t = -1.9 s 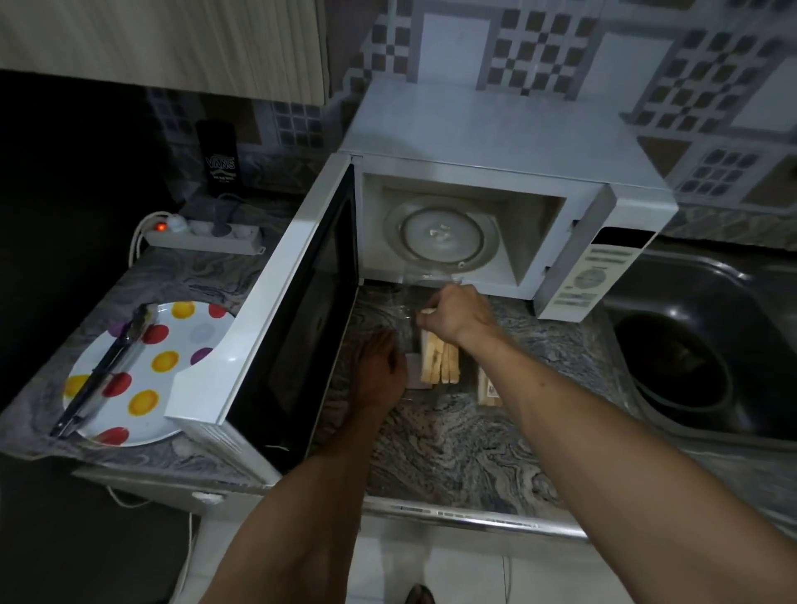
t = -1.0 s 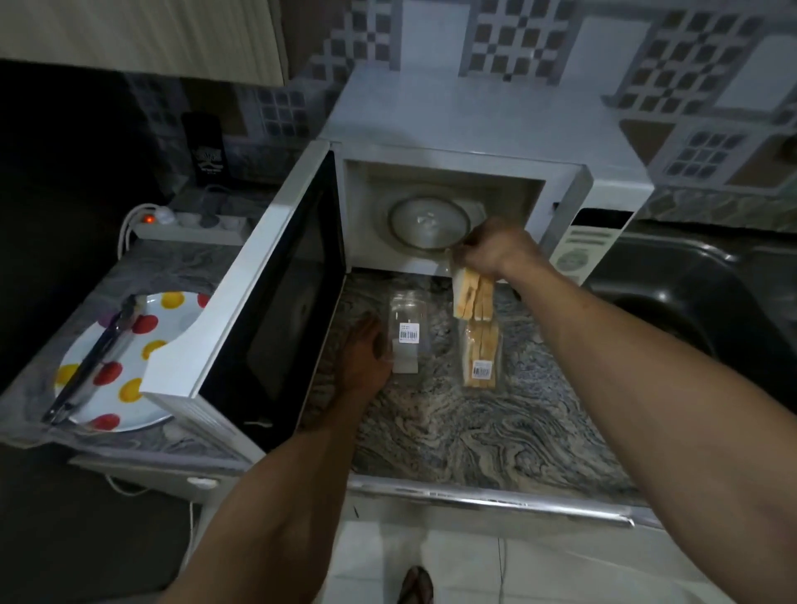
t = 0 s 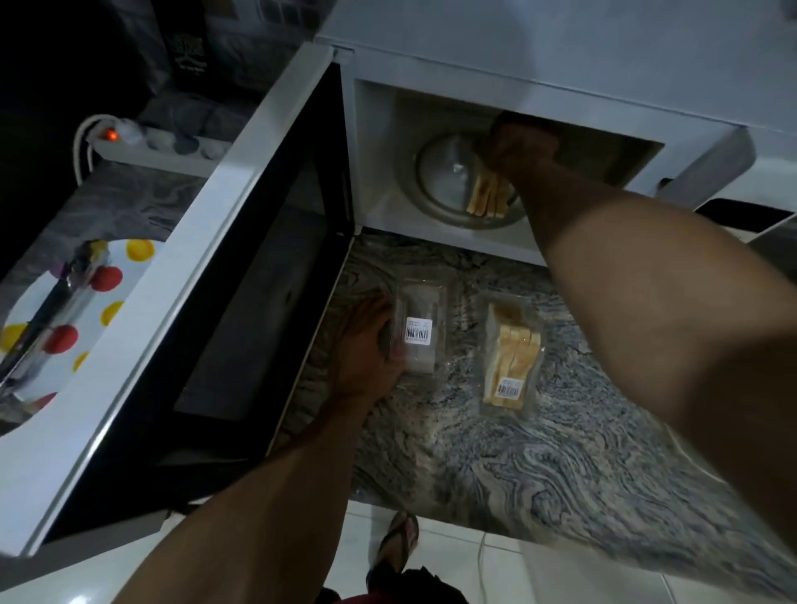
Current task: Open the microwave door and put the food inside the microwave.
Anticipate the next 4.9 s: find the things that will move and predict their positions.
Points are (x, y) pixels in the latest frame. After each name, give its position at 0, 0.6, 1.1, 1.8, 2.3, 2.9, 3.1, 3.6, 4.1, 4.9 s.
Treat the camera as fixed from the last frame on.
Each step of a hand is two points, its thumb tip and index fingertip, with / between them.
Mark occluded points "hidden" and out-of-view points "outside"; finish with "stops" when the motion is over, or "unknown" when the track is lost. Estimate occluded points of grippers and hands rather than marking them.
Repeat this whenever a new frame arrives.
triangular sandwich: (491, 211) (483, 199) (493, 177) stops
triangular sandwich: (511, 361) (511, 361) (511, 361) (511, 361) (511, 361) (511, 361) (511, 361) (511, 361) (511, 361) (509, 390)
clear plastic sandwich container: (420, 328) (420, 328) (420, 328) (427, 318) (412, 314) (400, 304) stops
clear plastic sandwich container: (512, 361) (512, 361) (512, 361) (512, 361) (512, 361) (507, 356) (508, 360) (508, 376) (514, 383) (512, 370)
left hand: (401, 335)/(398, 307) (410, 331)/(398, 298) (407, 336)/(397, 312) (404, 369)/(405, 354) (397, 361)/(378, 338) (477, 435)/(468, 436) (486, 437)/(478, 436) (476, 446)/(471, 443) (481, 449)/(470, 451) (478, 401)/(467, 426)

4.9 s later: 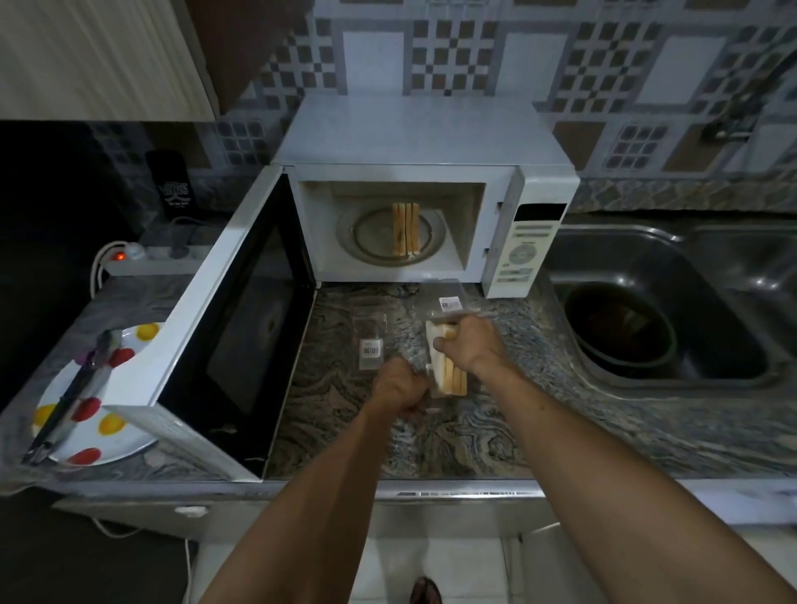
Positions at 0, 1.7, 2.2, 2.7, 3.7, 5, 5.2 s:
triangular sandwich: (448, 361) hidden hidden (393, 243) (382, 229) stops
clear plastic sandwich container: (370, 341) (370, 341) (370, 341) (370, 341) (370, 341) (370, 341) (353, 328)
clear plastic sandwich container: (448, 349) (431, 336) (431, 336) (431, 336) (431, 336) (423, 344) (424, 347)
left hand: (430, 378)/(426, 397) (414, 367)/(399, 333) (414, 366)/(401, 336) (412, 361)/(401, 336) (412, 361)/(402, 336) (412, 370)/(404, 371) (375, 325)/(357, 324)

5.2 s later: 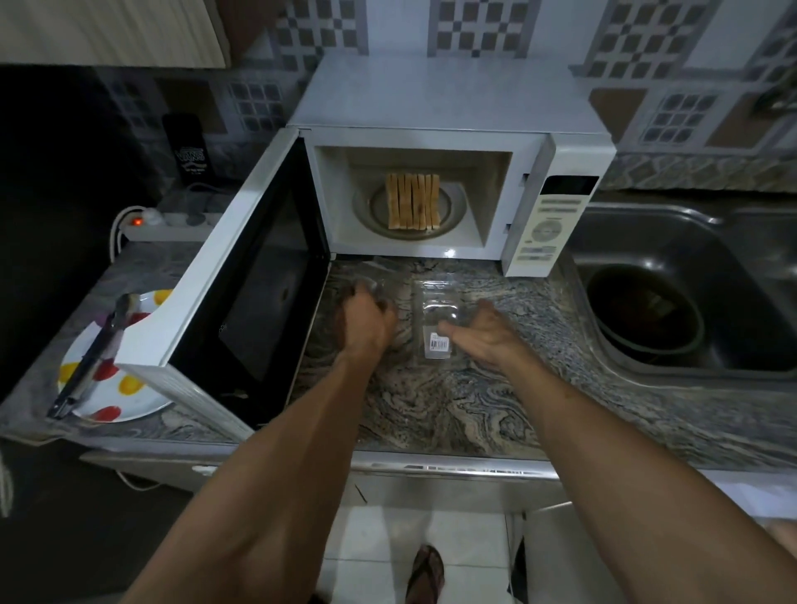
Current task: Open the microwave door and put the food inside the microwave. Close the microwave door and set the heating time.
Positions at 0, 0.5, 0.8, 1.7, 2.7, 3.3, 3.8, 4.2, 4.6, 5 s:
clear plastic sandwich container: (366, 303) (378, 289) (388, 267) (396, 118) (407, 86) (395, 75) stops
clear plastic sandwich container: (438, 324) (435, 320) (456, 294) (505, 130) (471, 82) (465, 86) (467, 77) stops
white microwave door with dark window: (249, 289) (249, 289) (249, 289) (249, 289) (249, 289) (265, 267) (277, 251) (236, 295) (257, 294) (341, 279)
left hand: (389, 300)/(371, 298) (410, 291)/(369, 265) (403, 269)/(377, 242) (420, 87)/(366, 38) (431, 51)/(384, 25) (379, 25)/(352, 11) (276, 140)/(300, 103) (255, 162)/(276, 141) (265, 193)/(283, 143) (357, 211)/(344, 145)
right hand: (437, 323)/(481, 302) (415, 311)/(442, 287) (430, 264)/(466, 255) (482, 86)/(531, 52) (441, 41)/(482, 26) (447, 28)/outside (346, 102)/(390, 78) (223, 194)/(282, 181) (252, 219)/(323, 200) (405, 214)/(418, 205)

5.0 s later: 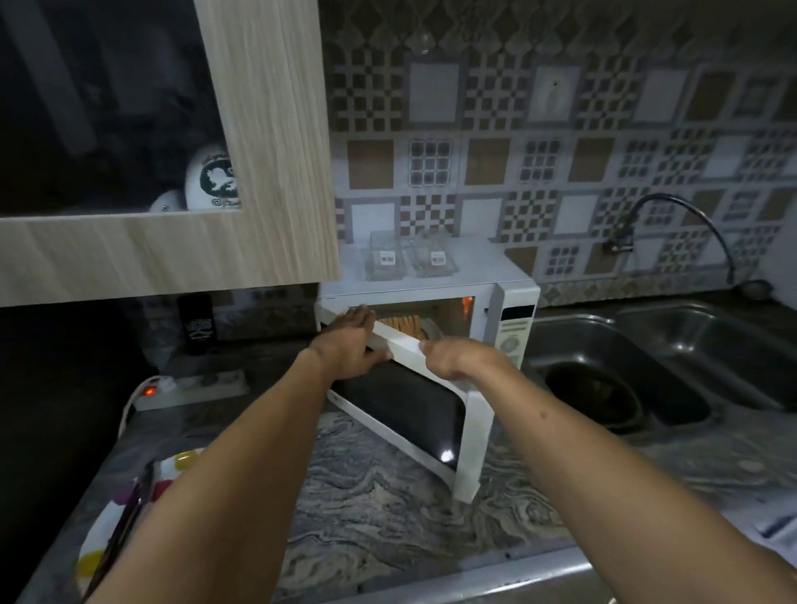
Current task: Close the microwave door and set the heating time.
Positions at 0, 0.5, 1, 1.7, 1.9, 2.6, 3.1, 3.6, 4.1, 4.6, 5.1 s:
white microwave door with dark window: (401, 399) (419, 362) (414, 344) (407, 342) stops
left hand: (391, 349)/(371, 306) (420, 331)/(402, 308) (505, 349)/(491, 355) (491, 334)/(480, 326) (485, 340)/(481, 333) (486, 340)/(481, 338) (492, 345)/(480, 348) (437, 437)/(406, 424) (429, 445)/(407, 424) stops
right hand: (433, 346)/(433, 339) (482, 327)/(498, 295) (483, 313)/(492, 276) (480, 309)/(484, 274) (499, 302)/(504, 262) (512, 342)/(523, 345) (515, 339)/(529, 342) (473, 434)/(479, 412) (474, 442)/(480, 416) stops

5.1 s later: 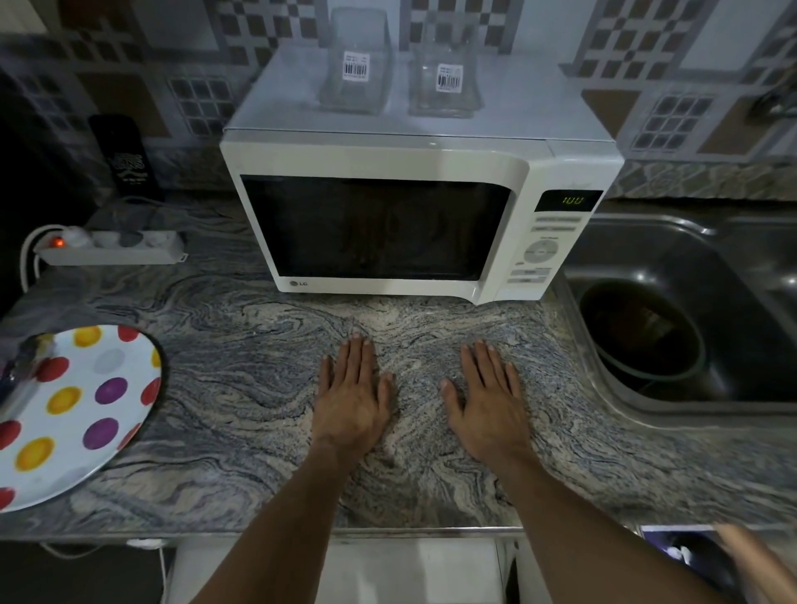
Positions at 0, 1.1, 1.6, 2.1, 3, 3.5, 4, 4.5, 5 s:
left hand: (385, 373)/(365, 338) (386, 373)/(365, 338) (386, 373)/(366, 337) (387, 372)/(366, 338) (386, 373)/(365, 339) (388, 372)/(367, 337) (450, 318)/(430, 302) (522, 240)/(505, 236) (525, 240)/(505, 237)
right hand: (448, 379)/(469, 344) (447, 379)/(468, 345) (448, 379)/(468, 346) (449, 379)/(469, 344) (447, 379)/(469, 345) (449, 377)/(468, 345) (510, 324)/(540, 303) (528, 280)/(551, 277) (548, 246)/(573, 192)

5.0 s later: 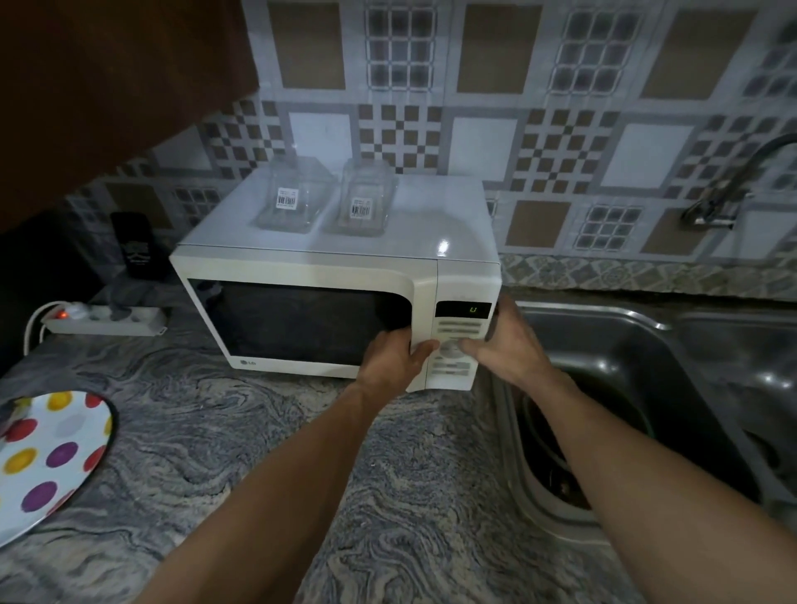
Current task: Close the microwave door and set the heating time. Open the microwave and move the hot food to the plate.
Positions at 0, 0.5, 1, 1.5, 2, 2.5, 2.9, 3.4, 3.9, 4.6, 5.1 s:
white microwave door with dark window: (305, 321) (312, 331) (310, 331) (308, 344) (271, 394) (212, 439) (137, 456) (55, 479) (72, 432) stops
white polka-dot plate: (27, 461) (27, 461) (27, 461) (27, 461) (27, 461) (27, 461) (27, 461) (27, 461) (29, 469) (86, 465) (27, 535)
metal tongs: (10, 415) (10, 415) (10, 415) (10, 415) (10, 415) (10, 415) (10, 415) (10, 415) (10, 415) (12, 474) outside
left hand: (435, 338)/(425, 332) (442, 350)/(422, 348) (402, 351)/(385, 361) (269, 340)/(281, 279) (234, 331)/(247, 285) (159, 345)/(188, 317) (91, 349)/(120, 327) (3, 356)/(51, 329) outside outside outside
right hand: (451, 346)/(477, 299) (384, 305)/(400, 245) (385, 297)/(394, 236) (373, 320)/(385, 254) (290, 412)/(305, 321) (88, 541)/(134, 401) outside outside outside (65, 489)/(86, 486) outside/(20, 568)

